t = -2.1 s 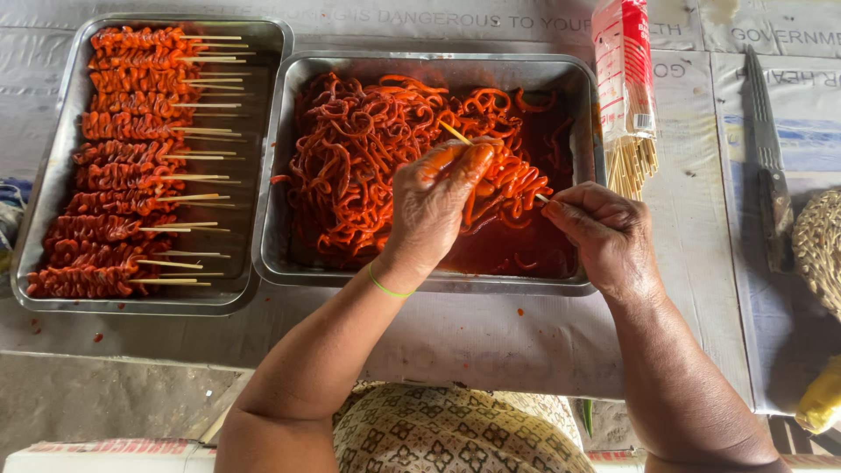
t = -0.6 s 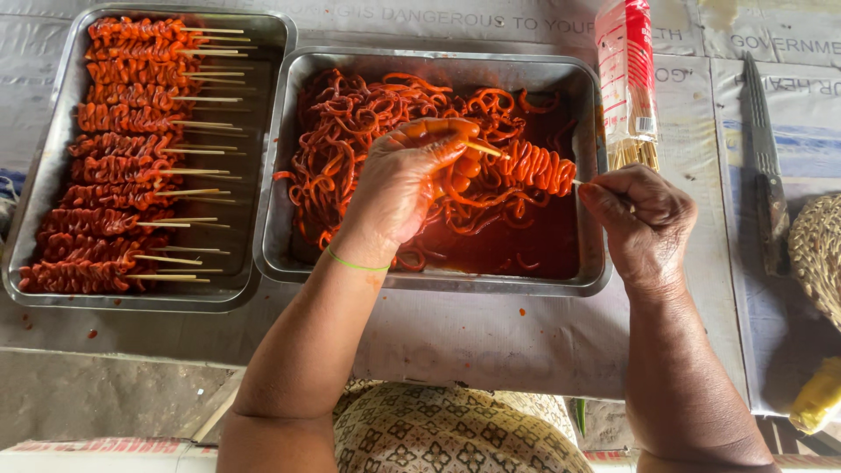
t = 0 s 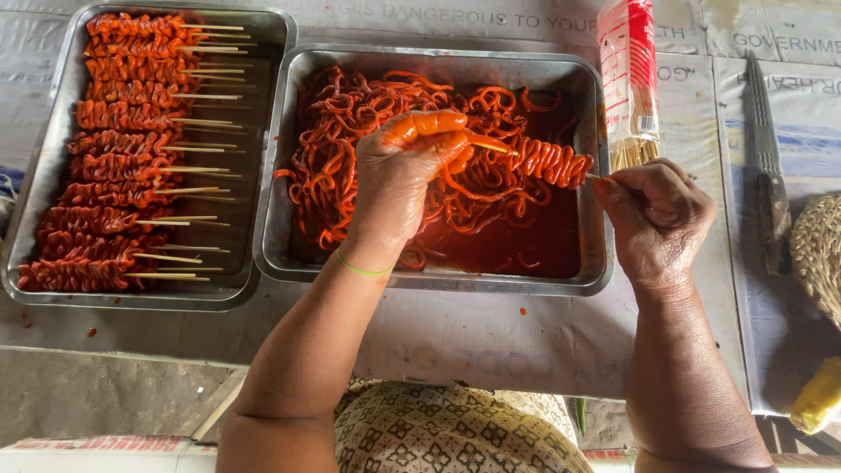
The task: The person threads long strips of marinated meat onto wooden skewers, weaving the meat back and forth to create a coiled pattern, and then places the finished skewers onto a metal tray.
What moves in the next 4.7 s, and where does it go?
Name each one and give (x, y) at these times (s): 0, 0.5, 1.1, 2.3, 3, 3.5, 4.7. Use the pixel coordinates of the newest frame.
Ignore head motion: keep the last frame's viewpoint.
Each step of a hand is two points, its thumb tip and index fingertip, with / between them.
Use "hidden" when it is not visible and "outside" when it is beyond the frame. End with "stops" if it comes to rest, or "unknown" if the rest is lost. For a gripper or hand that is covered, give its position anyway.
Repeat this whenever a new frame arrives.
wooden skewer with coiled red meat: (548, 162) (529, 163) (548, 152) (531, 164) (539, 159) (547, 159) (516, 162)
left hand: (455, 136)/(455, 117) (455, 138)/(458, 121) (468, 148)/(472, 139) (463, 141)/(469, 126) (461, 139)/(466, 130) (459, 139)/(464, 126) (482, 146)/(495, 139)
right hand: (603, 181)/(613, 189) (573, 192)/(577, 192) (595, 183)/(600, 180) (574, 194)/(584, 189) (590, 186)/(599, 180) (601, 181)/(612, 184) (562, 193)/(574, 192)

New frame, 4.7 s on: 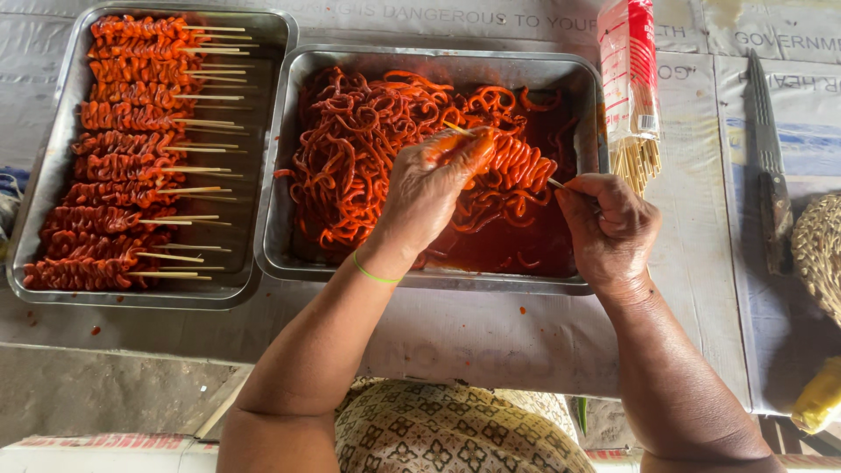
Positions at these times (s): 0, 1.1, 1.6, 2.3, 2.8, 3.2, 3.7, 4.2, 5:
wooden skewer with coiled red meat: (515, 160) (536, 160) (532, 162) (533, 148) (533, 158) (533, 153) (521, 152) (530, 160) (519, 159)
left hand: (481, 145)/(494, 138) (445, 126)/(451, 115) (454, 129)/(459, 117) (473, 150)/(481, 140) (449, 123)/(457, 113) (455, 131)/(460, 116) (474, 146)/(480, 135) (449, 125)/(455, 116) (452, 132)/(461, 123)
right hand: (561, 191)/(573, 191) (585, 186)/(598, 183) (580, 191)/(590, 184) (586, 183)/(584, 183) (591, 187)/(601, 189) (590, 185)/(599, 185) (576, 190)/(583, 189) (588, 189)/(598, 183) (572, 193)/(588, 194)

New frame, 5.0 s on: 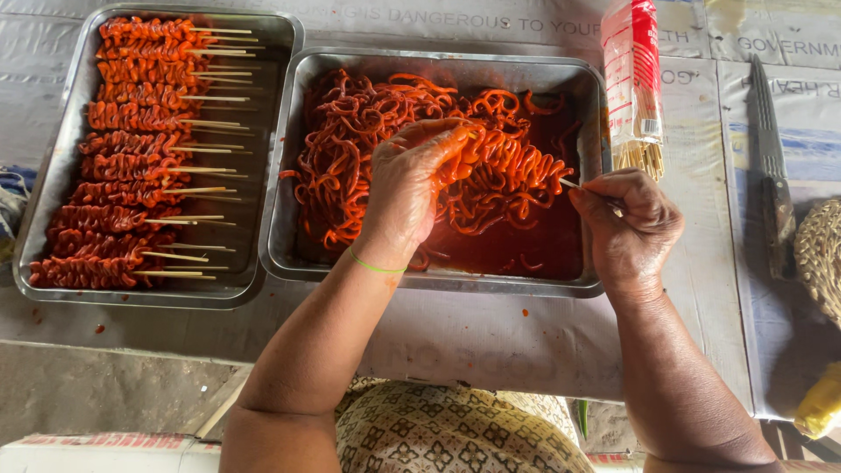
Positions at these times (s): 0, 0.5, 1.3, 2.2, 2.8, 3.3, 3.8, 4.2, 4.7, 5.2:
wooden skewer with coiled red meat: (520, 160) (520, 153) (538, 153) (525, 158) (527, 154) (526, 162) (525, 161) (514, 158) (517, 162) (531, 165)
left hand: (454, 133)/(463, 125) (470, 143)/(477, 131) (451, 127)/(454, 115) (456, 141)/(458, 122) (472, 139)/(473, 127) (445, 126)/(450, 115) (451, 129)/(451, 118) (456, 137)/(454, 126) (465, 137)/(462, 113) (451, 127)/(461, 118)
right hand: (573, 194)/(590, 196) (578, 189)/(578, 186) (604, 182)/(610, 191) (580, 191)/(586, 193) (582, 190)/(588, 193) (589, 192)/(607, 190) (588, 192)/(598, 192) (574, 195)/(587, 197) (579, 193)/(590, 194) (590, 191)/(596, 190)

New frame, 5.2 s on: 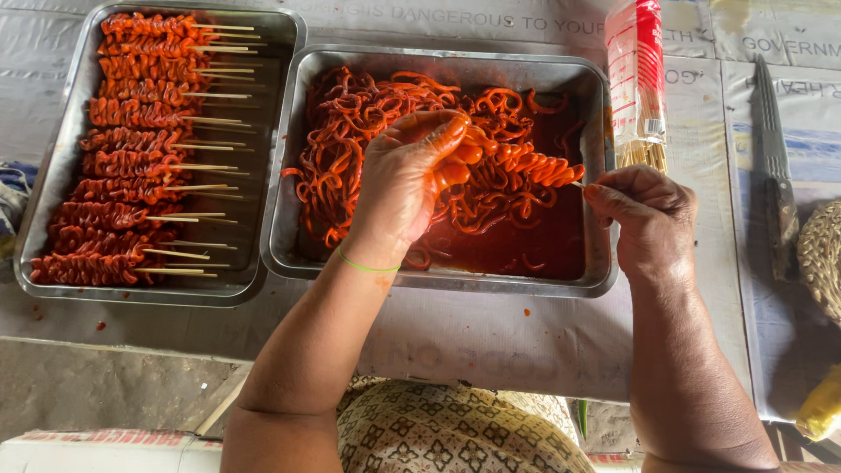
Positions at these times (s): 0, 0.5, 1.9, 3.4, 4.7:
wooden skewer with coiled red meat: (532, 164) (532, 155) (519, 153) (517, 157) (531, 153)
left hand: (452, 125)/(462, 116) (470, 136)/(471, 116) (466, 132)/(471, 120) (462, 136)/(462, 122) (447, 123)/(452, 110)
right hand: (591, 190)/(597, 189) (593, 189)/(596, 189) (580, 188)/(584, 190) (576, 192)/(581, 195) (597, 184)/(615, 184)

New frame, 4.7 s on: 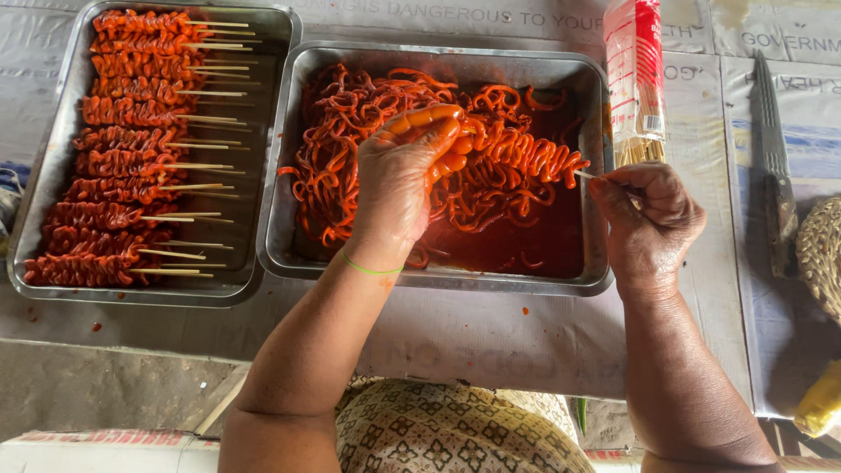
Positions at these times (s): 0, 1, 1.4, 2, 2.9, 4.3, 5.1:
wooden skewer with coiled red meat: (531, 154) (518, 157) (519, 150) (504, 158) (498, 152) (677, 107) (681, 87)
left hand: (447, 124)/(451, 111) (466, 138)/(477, 122) (475, 144)/(474, 111) (490, 155)/(490, 132) (517, 170)/(523, 156) (489, 222)/(490, 222) (514, 55)/(513, 59)
right hand: (597, 185)/(614, 184) (574, 188)/(575, 182) (572, 192)/(573, 186) (556, 197)/(561, 197) (555, 197)/(562, 199) (682, 152)/(689, 169) (683, 145)/(689, 161)

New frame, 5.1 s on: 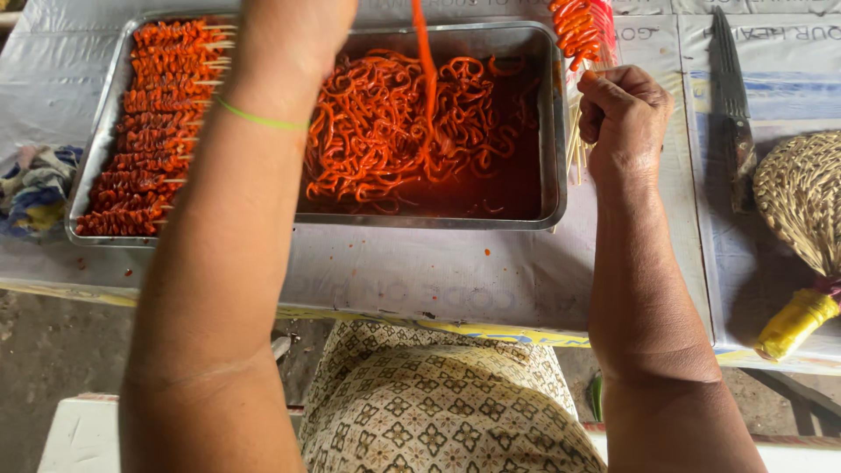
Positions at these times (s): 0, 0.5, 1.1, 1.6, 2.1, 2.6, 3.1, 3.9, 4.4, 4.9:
wooden skewer with coiled red meat: (576, 26) (509, 23) (451, 87) (445, 90) (449, 92) (449, 92) (452, 98) (460, 89) stops
long red marinated meat strip: (426, 59) (412, 62) (394, 90) (389, 91) (388, 95) (385, 94) (396, 111) (382, 124) stops
left hand: outside/(415, 5) (411, 38)/(420, 43) (384, 55)/(389, 46) (378, 63)/(385, 54) (375, 65)/(378, 54) (380, 67)/(379, 55) (397, 77)/(399, 68) (384, 68)/(390, 59) (381, 69)/(383, 56) (383, 71)/(389, 60)
right hand: (588, 77)/(595, 91) (549, 84)/(552, 96) (511, 116)/(511, 118) (510, 121)/(511, 122) (511, 123)/(514, 124) (511, 123)/(514, 126) (507, 126)/(509, 127) (522, 117)/(529, 112) stops

